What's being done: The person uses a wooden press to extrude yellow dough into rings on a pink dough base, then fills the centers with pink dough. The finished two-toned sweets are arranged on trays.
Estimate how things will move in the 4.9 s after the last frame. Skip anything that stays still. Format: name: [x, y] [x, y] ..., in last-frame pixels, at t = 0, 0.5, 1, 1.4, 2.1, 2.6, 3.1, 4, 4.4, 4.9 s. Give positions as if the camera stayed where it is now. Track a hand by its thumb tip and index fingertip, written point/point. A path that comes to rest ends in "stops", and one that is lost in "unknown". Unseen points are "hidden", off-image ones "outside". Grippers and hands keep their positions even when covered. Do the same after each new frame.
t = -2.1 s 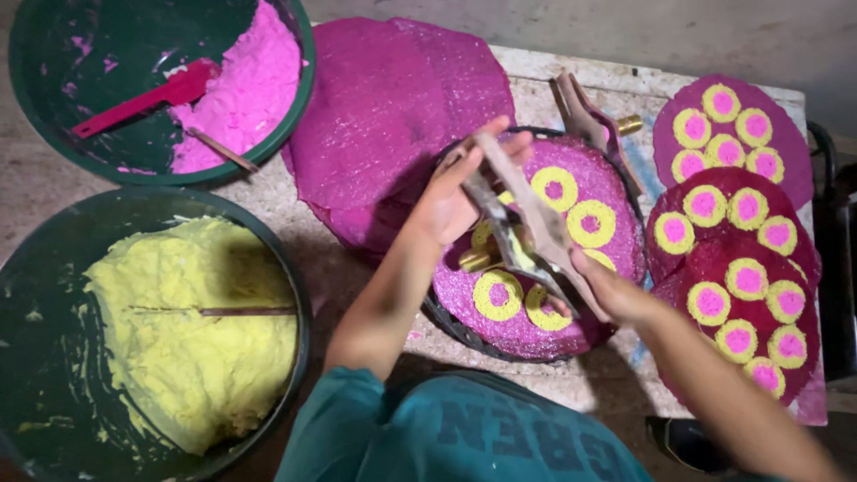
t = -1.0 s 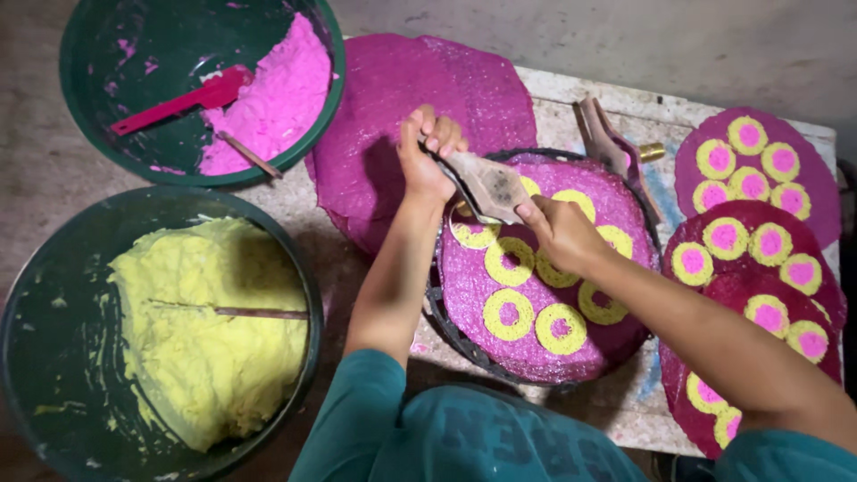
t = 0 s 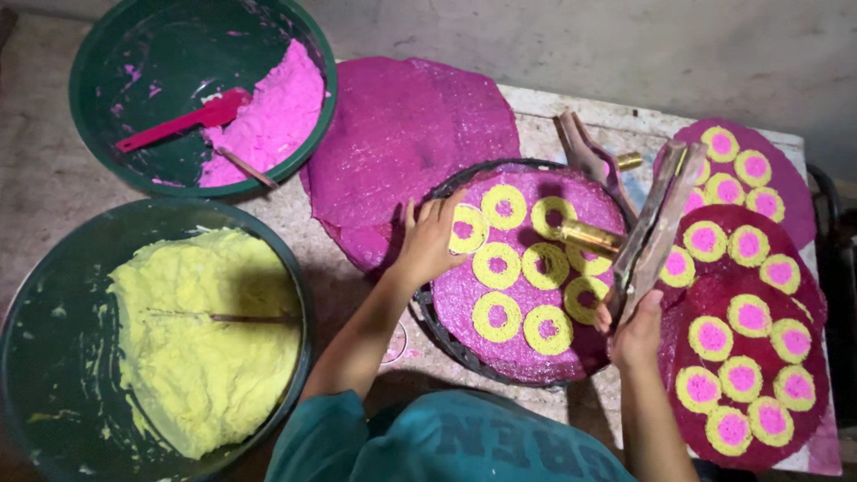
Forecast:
wooden press with brass nozzle for yellow dough: [649, 241] [657, 251] [656, 255] [607, 206] [427, 113] [425, 105] stops
pink-stained wooden press with brass nozzle: [592, 158] [592, 158] [592, 158] [592, 158] [592, 158] [623, 143] [547, 194] [472, 201] [516, 236] [520, 249]
thin pale plastic ring mold: [463, 229] [466, 229] [468, 229] [465, 258] [453, 266] [381, 319] stops
left hand: [467, 257]/[458, 190] [468, 259]/[467, 198] [480, 258]/[473, 199] [453, 233]/[416, 183] [436, 243]/[433, 236] [376, 298]/[371, 291] [451, 187]/[457, 151] [420, 135]/[425, 155] [452, 163]/[458, 184] [462, 175]/[466, 194]
right hand: [664, 295]/[612, 297] [672, 314]/[619, 314] [666, 314]/[616, 317] [624, 251]/[582, 269] [470, 134]/[481, 106] [607, 152]/[630, 145] [592, 217]/[588, 251] [516, 210]/[518, 224] [563, 246]/[563, 273] [553, 255]/[555, 261]

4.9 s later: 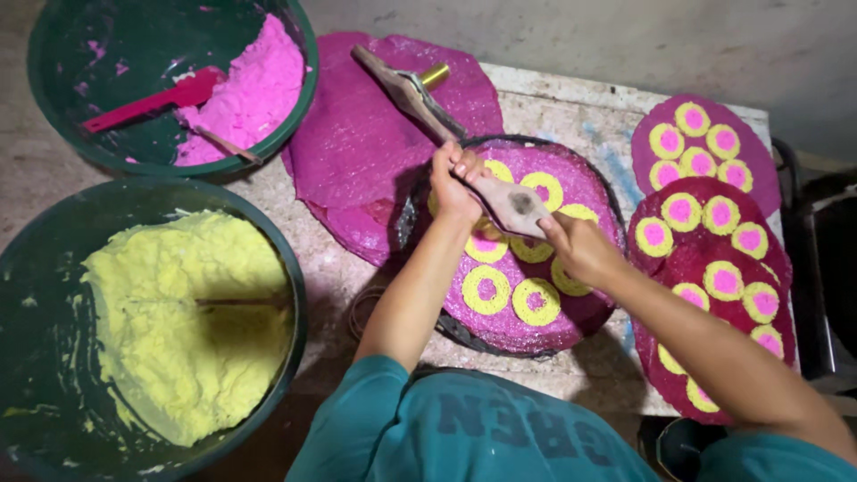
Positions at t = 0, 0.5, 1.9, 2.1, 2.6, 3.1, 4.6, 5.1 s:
pink-stained wooden press with brass nozzle: [513, 208] [520, 270] outside outside outside outside outside outside
wooden stick for pink dough: [226, 145] [226, 145] [226, 145] [226, 145] [226, 145] [181, 64] [88, 237] [47, 266]
left hand: [446, 142]/[451, 162] [453, 191]/[456, 211] outside outside outside outside/[2, 96] [102, 261]/[107, 236] [43, 280]/[27, 236]
right hand: [541, 219]/[543, 227] [553, 275]/[557, 293] outside outside [52, 93]/outside [171, 60]/[159, 65] [80, 267]/[50, 253] [46, 297]/[8, 276]

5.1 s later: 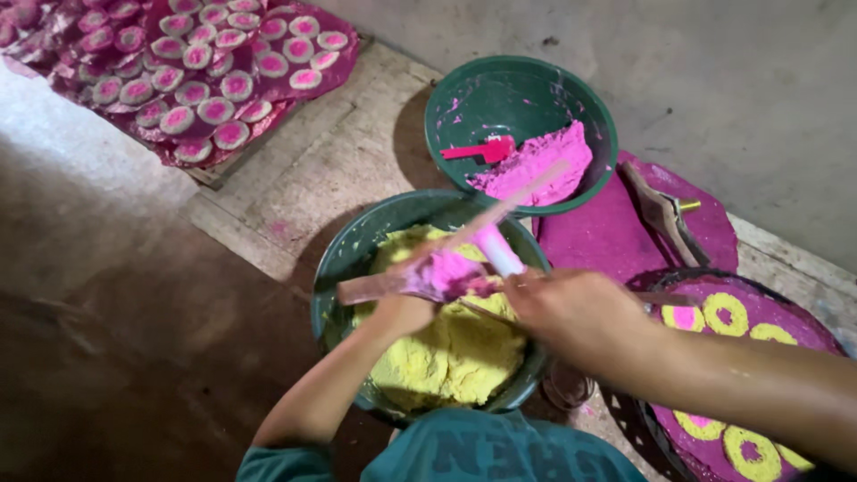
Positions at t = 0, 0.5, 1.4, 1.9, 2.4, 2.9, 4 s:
pink-stained wooden press with brass nozzle: [445, 268] [438, 274] [411, 216] [414, 195] [420, 187] [579, 370] outside
wooden stick for pink dough: [516, 284] [505, 284] [483, 282] [488, 268] [551, 184] [577, 208] [577, 208]
left hand: [442, 279]/[443, 245] [438, 273]/[434, 247] [421, 218]/[401, 184] [440, 180]/[371, 143] [434, 221]/[441, 211] [572, 403]/[589, 374] [692, 471]/[670, 416]
right hand: [537, 310]/[517, 284] [527, 303]/[516, 288] [487, 302]/[469, 263] [484, 269]/[478, 238] [538, 179]/[540, 127] [734, 412]/[718, 321] outside

